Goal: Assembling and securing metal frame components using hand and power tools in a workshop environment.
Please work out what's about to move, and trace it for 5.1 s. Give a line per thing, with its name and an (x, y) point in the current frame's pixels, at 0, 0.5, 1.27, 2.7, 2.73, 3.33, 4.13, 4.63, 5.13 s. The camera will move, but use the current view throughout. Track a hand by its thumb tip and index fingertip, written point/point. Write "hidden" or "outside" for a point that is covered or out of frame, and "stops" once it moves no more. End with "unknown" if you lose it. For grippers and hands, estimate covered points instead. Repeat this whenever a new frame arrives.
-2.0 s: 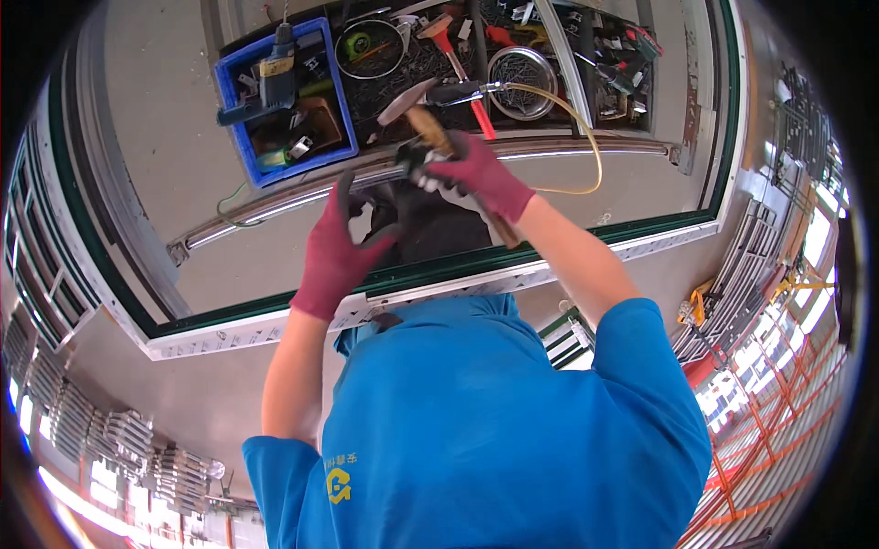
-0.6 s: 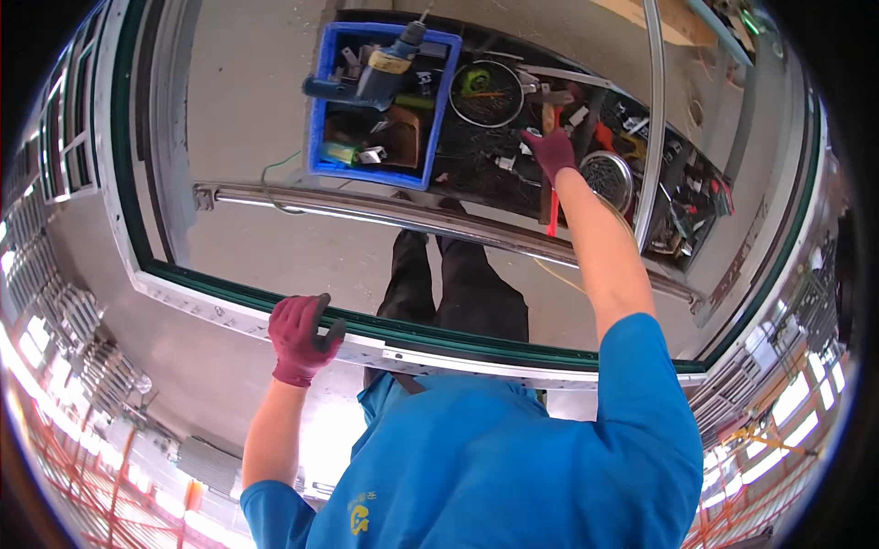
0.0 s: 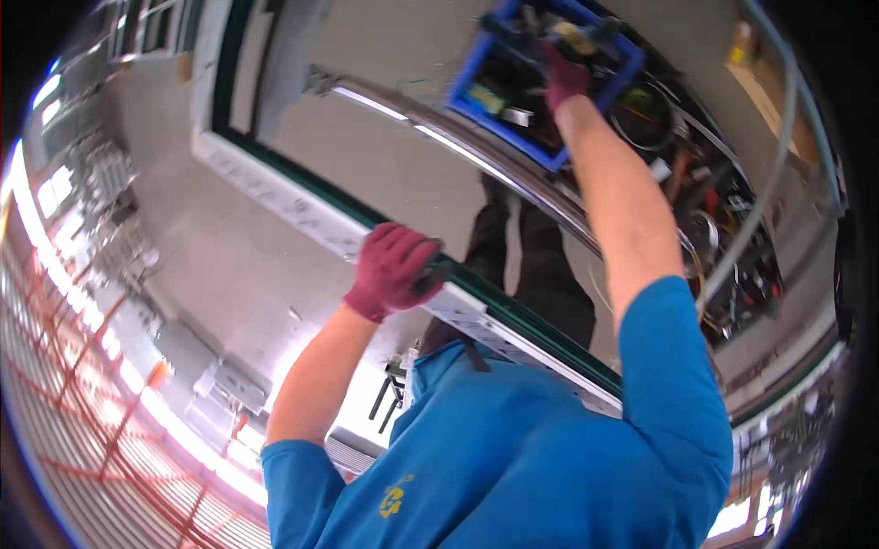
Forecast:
blue electric drill with taped nose: (556, 41) (619, 114) (615, 302) (583, 233) (576, 232) (575, 257) (579, 260) (580, 258) (586, 259)
left hand: (436, 268)/(436, 246) (458, 265)/(447, 231) (537, 239)/(561, 209) (414, 263)/(400, 252) (414, 263)/(399, 252) (412, 263)/(397, 255) (415, 260)/(400, 253) stops
right hand: (543, 53)/(547, 43) (616, 138)/(634, 118) (657, 317)/(653, 258) (660, 222)/(628, 186) (663, 221)/(631, 186) (612, 265)/(574, 229) (616, 272)/(572, 235) (612, 269)/(569, 234) (616, 268)/(574, 228)

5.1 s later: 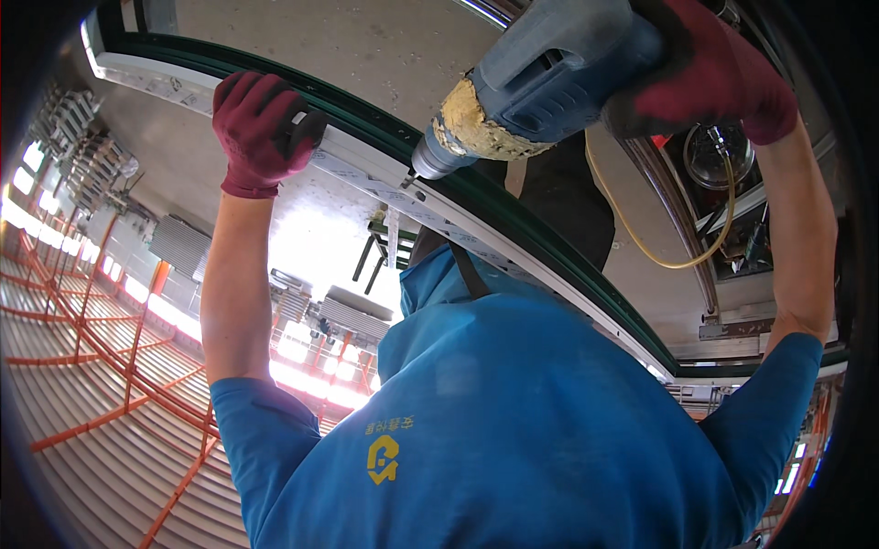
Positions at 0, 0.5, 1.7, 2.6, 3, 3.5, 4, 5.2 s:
blue electric drill with taped nose: (538, 85) (529, 78) (567, 57) (544, 60) (543, 57) (546, 54) (525, 73) outside
left hand: (319, 114)/(299, 105) (313, 117)/(294, 110) (311, 125)/(293, 108) (307, 125)/(289, 116) (309, 129)/(290, 108) (310, 128)/(291, 106) (313, 124)/(295, 105) (302, 131)/(279, 135)
right hand: (625, 136)/(544, 51) (627, 145)/(549, 66) (647, 102)/(592, 35) (588, 86)/(549, 46) (586, 81)/(551, 45) (599, 94)/(558, 45) (572, 106)/(535, 63) unknown

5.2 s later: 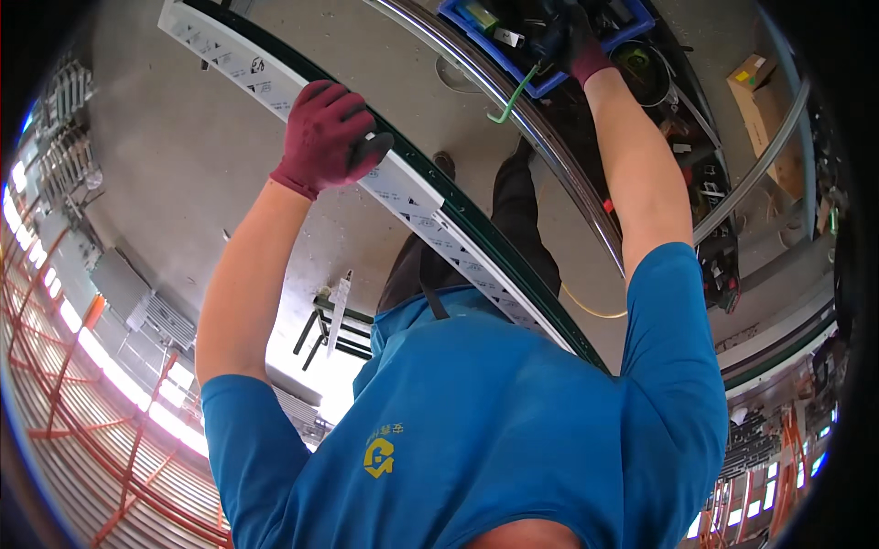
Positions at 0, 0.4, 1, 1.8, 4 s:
blue electric drill with taped nose: (556, 30) (590, 23) stops
long green and white aluminium profile bar: hidden hidden hidden (339, 352) (324, 379)
left hand: (382, 142)/(363, 135) (419, 116)/(398, 110) (444, 115)/(420, 96) (476, 29)/outside (322, 383)/(330, 391)
right hand: outside (619, 64)/(609, 65) (536, 362)/(554, 360) (369, 286)/(368, 279) (319, 363)/(331, 354)

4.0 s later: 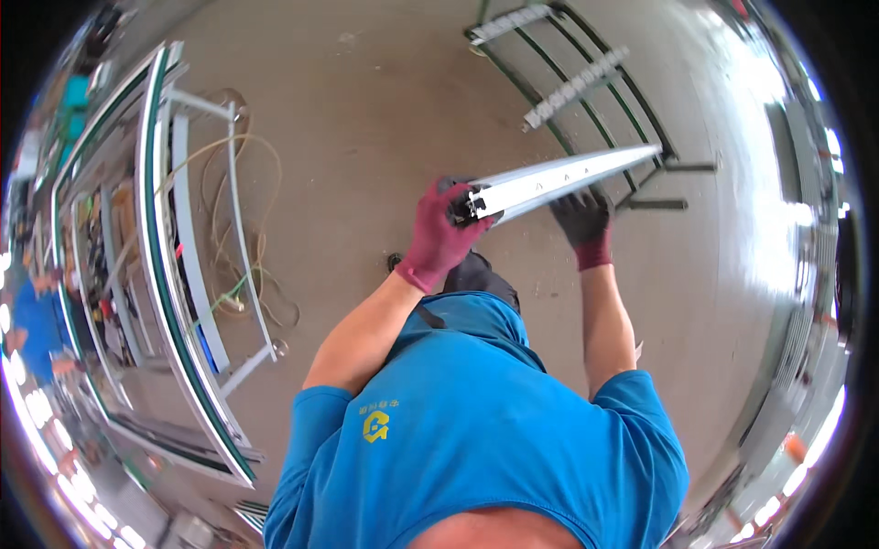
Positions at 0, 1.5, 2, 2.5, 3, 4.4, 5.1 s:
long green and white aluminium profile bar: (584, 170) (206, 344) (155, 330) (135, 323) (93, 330) (102, 310) (106, 341)
left hand: (487, 215)/(481, 187) (149, 411)/(142, 368) (174, 340)/(171, 325) (153, 320)/(155, 301) (123, 333)/(125, 320) (139, 309)/(149, 307) (123, 349)/(133, 338)
right hand: (598, 191)/(576, 181) (315, 305)/(334, 279) (205, 307)/(203, 287) (176, 322)/(173, 280) (121, 325)/(119, 308) (96, 321)/(100, 315) (101, 345)/(108, 336)

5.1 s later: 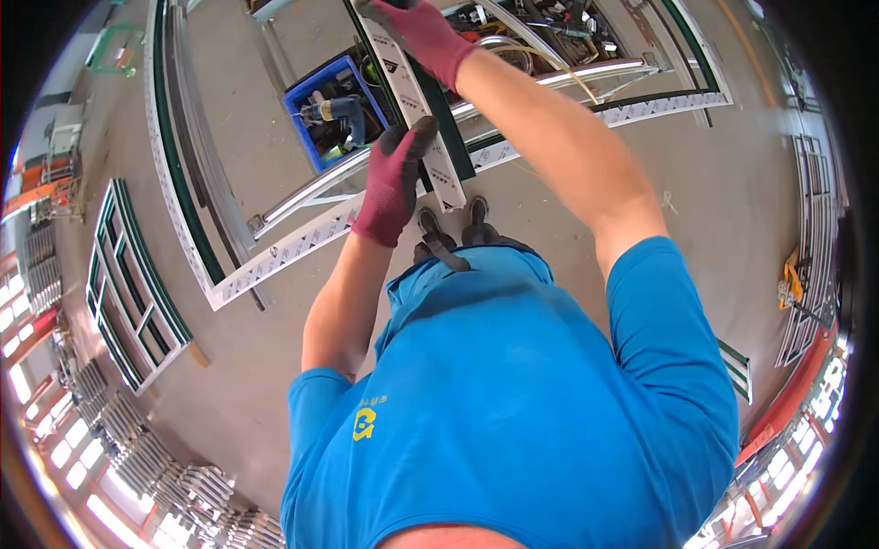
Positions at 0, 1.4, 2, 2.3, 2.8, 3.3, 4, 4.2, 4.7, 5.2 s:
long green and white aluminium profile bar: (385, 34) (398, 91) (399, 89) (402, 94) (404, 91) (397, 89) (402, 84) (398, 79) outside outside
left hand: (426, 132)/(431, 128) (414, 141)/(417, 142) (414, 134)/(417, 141) (412, 131)/(415, 138) (408, 130)/(414, 130) (401, 124)/(405, 128) (409, 120)/(412, 122) (405, 120)/(408, 119) (368, 128)/(375, 125) (357, 120)/(368, 123)
right hand: (368, 19)/(381, 24) (454, 225)/(442, 209) (433, 178)/(438, 142) (415, 205)/(432, 147) (457, 214)/(461, 171) (530, 238)/(532, 232) (541, 286)/(540, 284) (539, 286)/(538, 285) (526, 284)/(528, 281) (537, 315)/(534, 323)

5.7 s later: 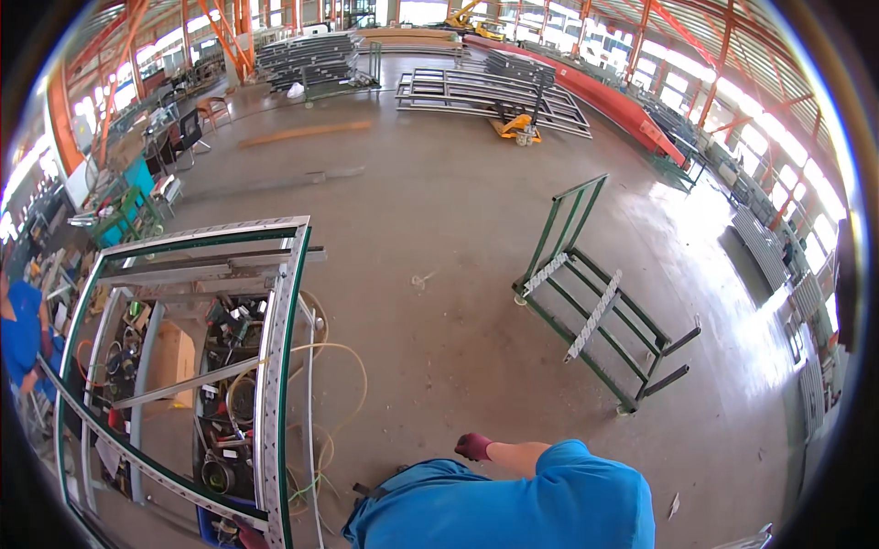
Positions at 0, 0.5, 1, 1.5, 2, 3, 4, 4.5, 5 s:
long green and white aluminium profile bar: (126, 452) (129, 455) (127, 450) (145, 451) (148, 464) stops
black pneumatic screwdriver with air hose: hidden hidden hidden hidden (228, 445) (252, 427) (274, 434) (284, 422) (342, 418)
left hand: (238, 525)/(231, 509) (241, 522)/(232, 513) (235, 517)/(248, 520) (243, 512)/(240, 517) (242, 461)/(236, 458) (267, 421)/(257, 414) (259, 450)/(252, 426) (271, 427)/(269, 415) (257, 406)/(254, 415)
right hand: (458, 450)/(463, 456) (439, 447)/(444, 451) (449, 440)/(456, 445) (450, 433)/(452, 436) (424, 435)/(428, 437) (318, 425)/(307, 412) (319, 426)/(318, 429) (307, 430)/(297, 413) (365, 437)/(367, 430)

